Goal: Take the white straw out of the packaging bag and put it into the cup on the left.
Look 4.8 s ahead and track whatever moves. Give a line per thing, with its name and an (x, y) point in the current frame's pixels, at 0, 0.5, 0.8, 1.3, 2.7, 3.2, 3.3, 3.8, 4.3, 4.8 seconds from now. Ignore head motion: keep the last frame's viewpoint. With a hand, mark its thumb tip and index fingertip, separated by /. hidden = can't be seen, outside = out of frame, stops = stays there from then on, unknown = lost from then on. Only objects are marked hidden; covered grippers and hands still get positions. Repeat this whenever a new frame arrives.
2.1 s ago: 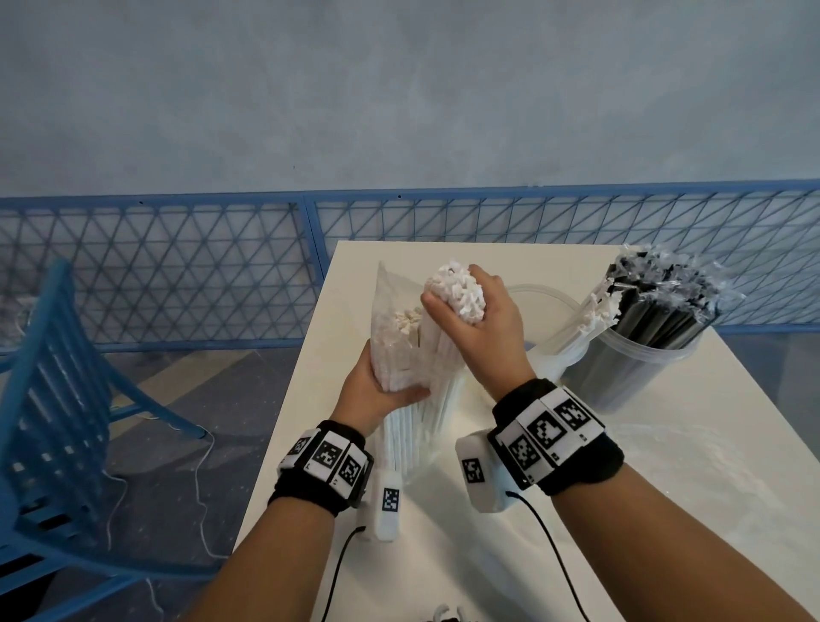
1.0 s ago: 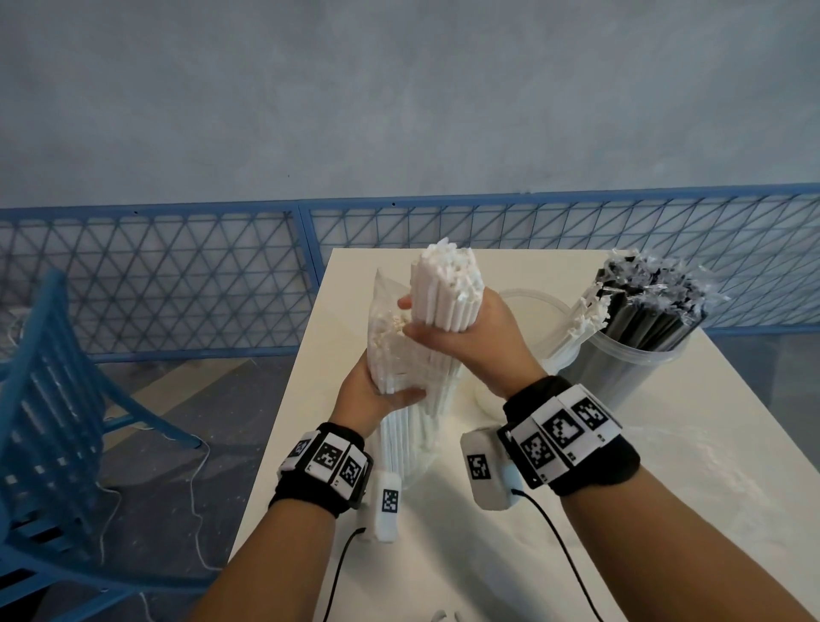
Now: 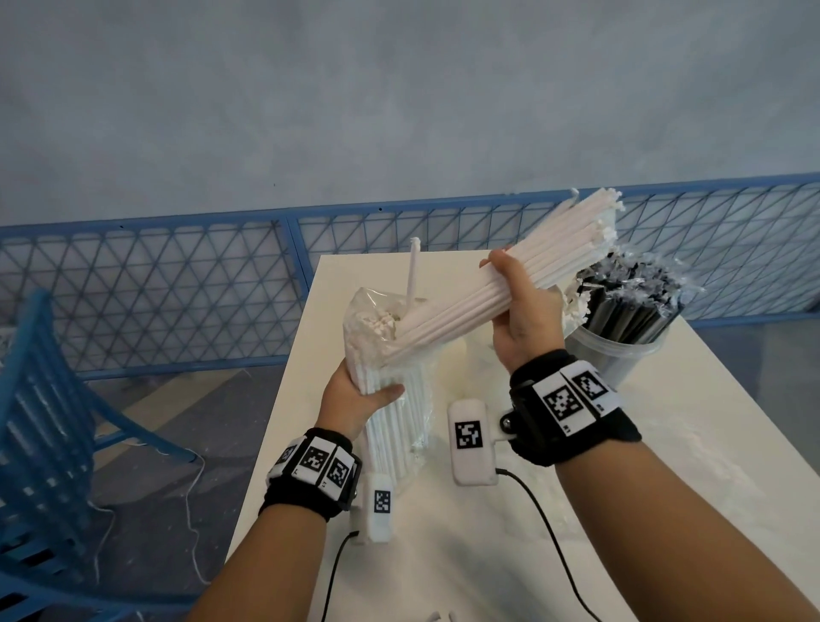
clear plastic straw bag: (391, 387) (378, 373) (400, 368) (409, 368) (409, 381) (408, 380) (407, 380) stops
bundle of white straws: (502, 282) (599, 272) (619, 256) (538, 318) stops
bundle of white straws: hidden hidden hidden hidden hidden hidden hidden (428, 347) (437, 344) (439, 325)
left hand: (402, 387)/(380, 364) (386, 375)/(362, 360) (408, 376)/(386, 354) (416, 380)/(390, 356) (415, 384)/(392, 359) (416, 390)/(397, 358) (416, 391)/(398, 359) (422, 391)/(405, 358) (426, 380)/(406, 355) (423, 375)/(400, 355)
right hand: (489, 257)/(500, 255) (576, 247)/(578, 249) (575, 235)/(597, 233) (517, 287)/(549, 266) (453, 314)/(454, 305) (422, 342)/(438, 307) (418, 348)/(432, 322) (404, 354)/(416, 324) (416, 330)/(431, 314) (413, 302)/(431, 271)

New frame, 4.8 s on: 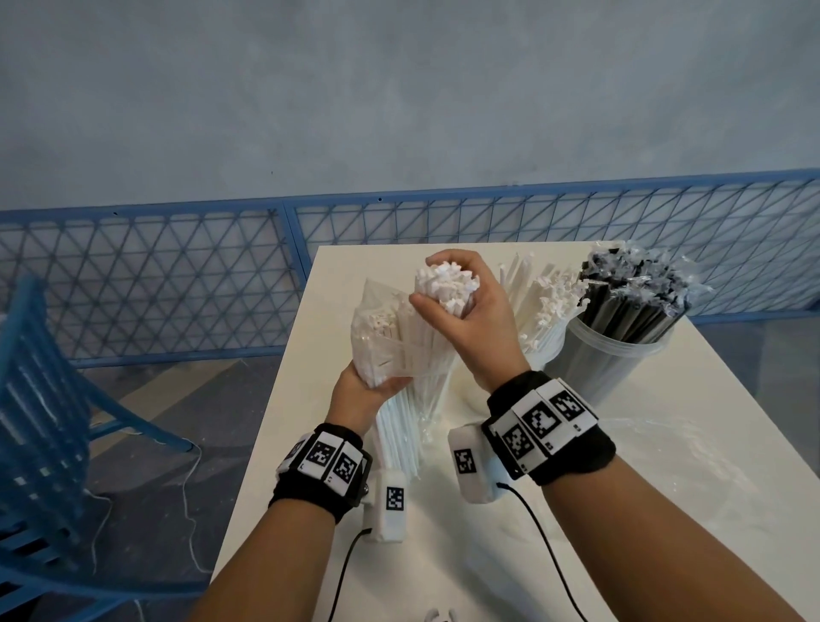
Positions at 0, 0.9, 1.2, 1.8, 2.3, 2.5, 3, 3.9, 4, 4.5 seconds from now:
bundle of white straws: (438, 323) (485, 294) (527, 268) (608, 262) (539, 292) (527, 300) (514, 311) (500, 329) stops
a few white straws: hidden hidden hidden hidden hidden hidden hidden hidden (514, 313) (544, 255)
left hand: (420, 373)/(398, 351) (416, 372)/(394, 354) (408, 371)/(391, 353) (395, 365)/(378, 353) (407, 368)/(387, 351) (408, 370)/(391, 353) (408, 370)/(392, 353) (411, 372)/(392, 355) stops
right hand: (412, 299)/(431, 266) (449, 293)/(462, 282) (496, 248)/(505, 249) (594, 231)/(594, 244) (532, 250)/(577, 219) (525, 259)/(528, 251) (496, 276)/(522, 257) (467, 335)/(515, 277) (480, 330)/(507, 282) (522, 254)/(526, 242)

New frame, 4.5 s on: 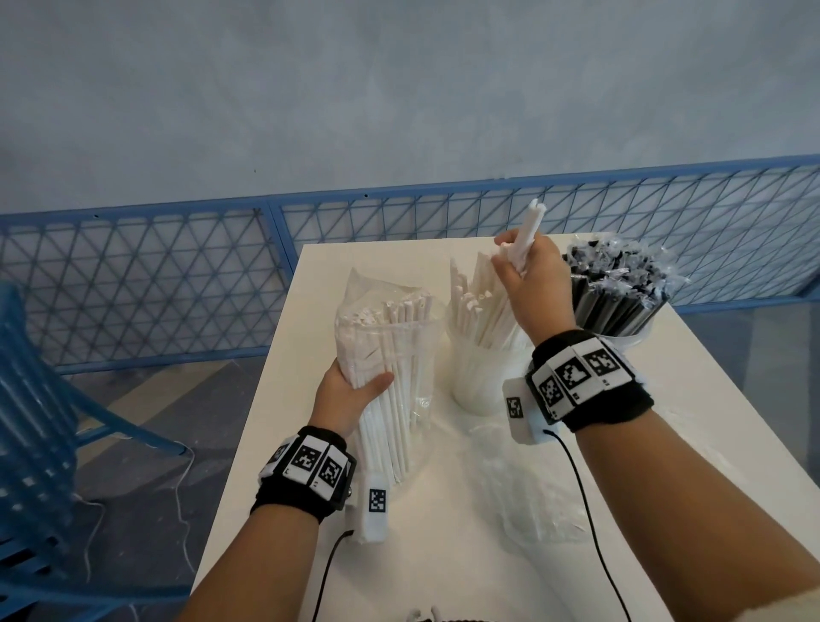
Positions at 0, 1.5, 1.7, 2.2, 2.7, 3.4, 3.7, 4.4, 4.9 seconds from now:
bundle of white straws: hidden hidden hidden hidden (406, 363) (431, 354) (431, 359) (474, 299) (569, 277)
left hand: (392, 375)/(376, 358) (398, 394)/(381, 359) (404, 392)/(387, 353) (408, 391)/(395, 348) (412, 398)/(400, 361) (407, 384)/(397, 361) (403, 384)/(390, 357) (404, 375)/(392, 364) (380, 370)/(368, 371)
right hand: (498, 250)/(502, 237) (391, 355)/(384, 333) (397, 349)/(385, 312) (392, 388)/(381, 332) (381, 364)/(395, 346) (399, 334)/(399, 334) (399, 350)/(394, 347) (448, 294)/(456, 284) (573, 239)/(577, 247)

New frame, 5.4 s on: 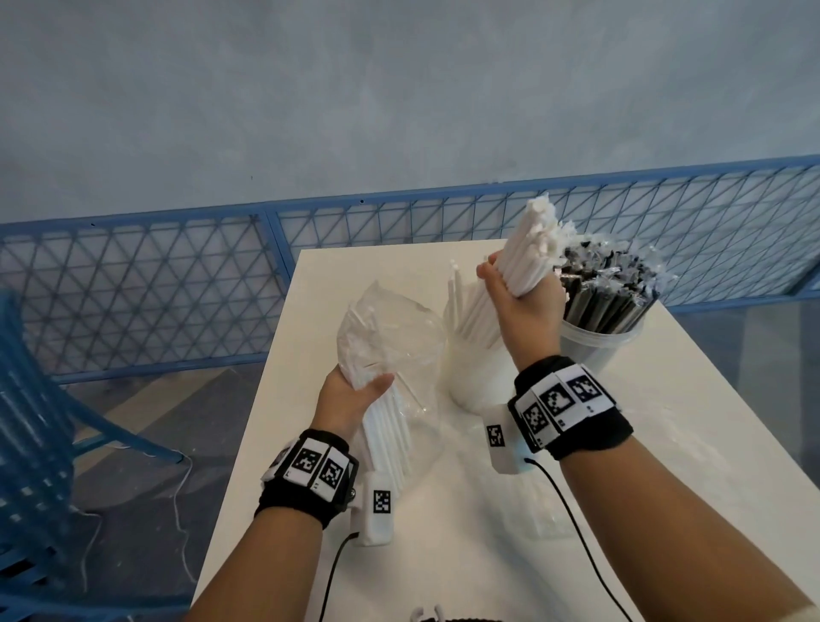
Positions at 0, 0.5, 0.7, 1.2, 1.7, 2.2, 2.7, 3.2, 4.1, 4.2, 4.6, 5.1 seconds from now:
clear plastic straw bag: (392, 380) (397, 378) (395, 379) (395, 380) (395, 378) (388, 375) (386, 377) (403, 386) (400, 360) (400, 357) (418, 349) (370, 364)
bundle of white straws: (512, 272) (488, 319) (489, 322) (495, 307) (497, 297) hidden hidden hidden hidden hidden hidden hidden
bundle of white straws: hidden hidden hidden hidden hidden hidden (385, 387) (414, 380) (442, 332) (459, 317) (473, 309) (566, 246)
left hand: (399, 374)/(383, 365) (401, 377)/(391, 364) (401, 378)/(392, 365) (398, 380)/(391, 368) (404, 379)/(393, 367) (407, 383)/(391, 367) (409, 412)/(402, 369) (385, 343)/(395, 350) (351, 351)/(360, 362) (355, 346)/(365, 362) (424, 373)/(409, 349) (364, 371)/(370, 376)
right hand: (484, 268)/(488, 263) (491, 269)/(475, 245) (491, 276)/(479, 259) (461, 304)/(520, 248) (481, 279)/(504, 251) (419, 330)/(409, 323) (365, 377)/(375, 343) (396, 359)/(400, 344) (451, 275)/(461, 270) (474, 254)/(484, 253) (474, 256)/(488, 252) (561, 195)/(579, 196)

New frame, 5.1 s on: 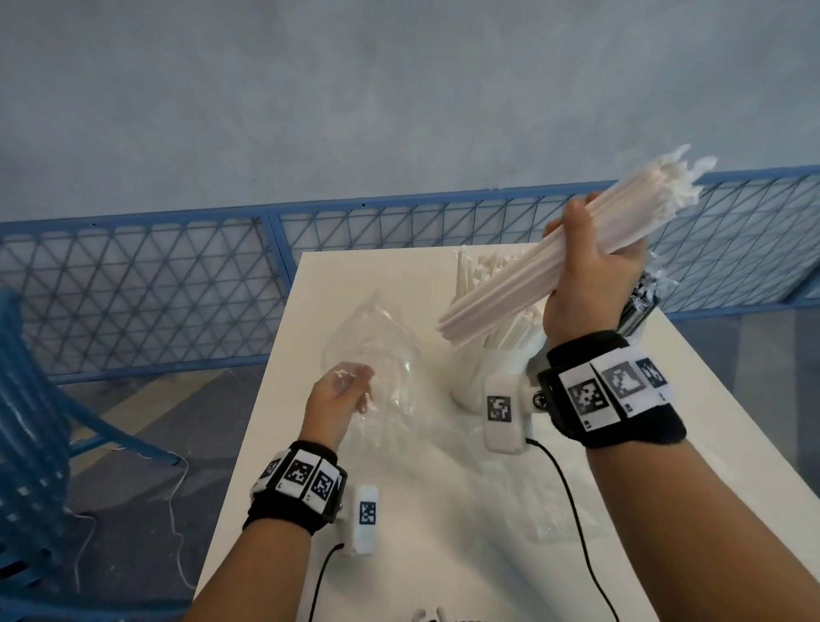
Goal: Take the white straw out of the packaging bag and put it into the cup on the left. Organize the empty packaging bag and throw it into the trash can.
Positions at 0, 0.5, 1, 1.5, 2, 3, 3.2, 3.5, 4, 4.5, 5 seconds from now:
clear plastic straw bag: (374, 365) (373, 357) (382, 350) (364, 354) (370, 345) (674, 450) (675, 469) (667, 468) (627, 473) (612, 464) (604, 460)
bundle of white straws: (570, 250) (529, 229) (482, 295) (472, 301) stops
left hand: (368, 373)/(373, 377) (363, 346)/(371, 352) (374, 339)/(381, 346) (343, 341)/(363, 353) (324, 338)/(368, 336) (608, 403)/(594, 404) (630, 464)/(585, 448) (606, 409)/(589, 426) (569, 410)/(548, 397) (537, 452)/(527, 392) (663, 557)/(632, 457)
right hand: (567, 200)/(584, 202) (490, 196)/(509, 191) (456, 277)/(475, 262) (438, 309)/(490, 274) (469, 404)/(449, 408) (748, 425)/(758, 396) (760, 438)/(775, 413) (739, 445)/(768, 428) (654, 477)/(652, 443) (640, 493)/(633, 444) (626, 506)/(631, 453)

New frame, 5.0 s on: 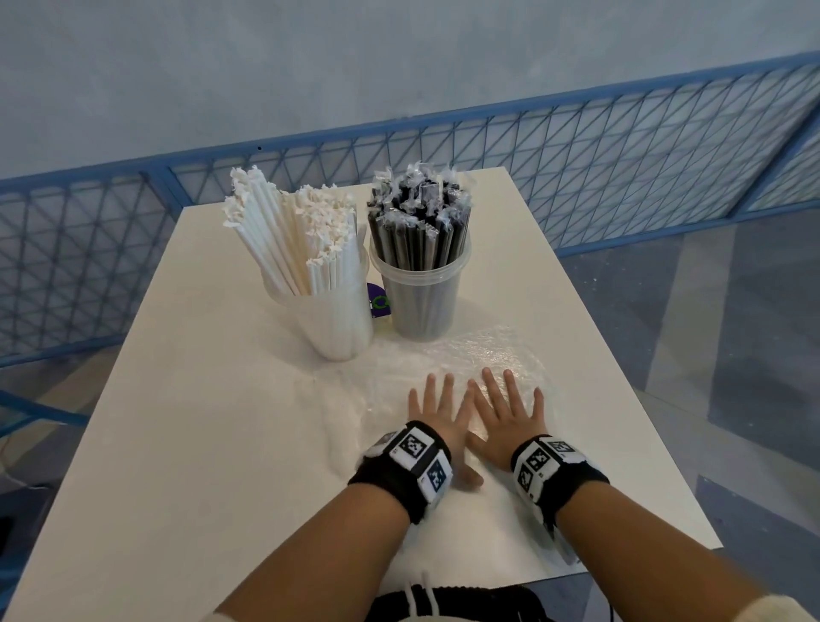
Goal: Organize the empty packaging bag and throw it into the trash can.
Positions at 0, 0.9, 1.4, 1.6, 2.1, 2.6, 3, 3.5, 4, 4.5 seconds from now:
clear plastic straw bag: (442, 391) (403, 403) (403, 403) (403, 403) (403, 403) (403, 403) (403, 403) (403, 403) (413, 413) (364, 459)
empty clear plastic bag: hidden hidden hidden hidden hidden hidden hidden hidden (433, 430) (380, 474)
bundle of white straws: (265, 240) (265, 240) (265, 240) (266, 231) (285, 219) hidden hidden hidden hidden hidden
left hand: (478, 473)/(468, 386) (399, 340)/(386, 327) (303, 295)/(236, 234) (313, 281)/(278, 222) (321, 264)/(308, 207) (296, 247)/(254, 165) (289, 259)/(250, 163) (289, 265)/(272, 242) (418, 441)/(431, 378) (366, 426)/(332, 354)
right hand: (457, 431)/(474, 381) (455, 384)/(495, 323) (350, 280)/(382, 237) (301, 281)/(362, 218) (290, 235)/(335, 194) (266, 236)/(327, 158) (274, 229)/(303, 170) (376, 296)/(377, 274) (435, 420)/(430, 345) (384, 413)/(390, 405)

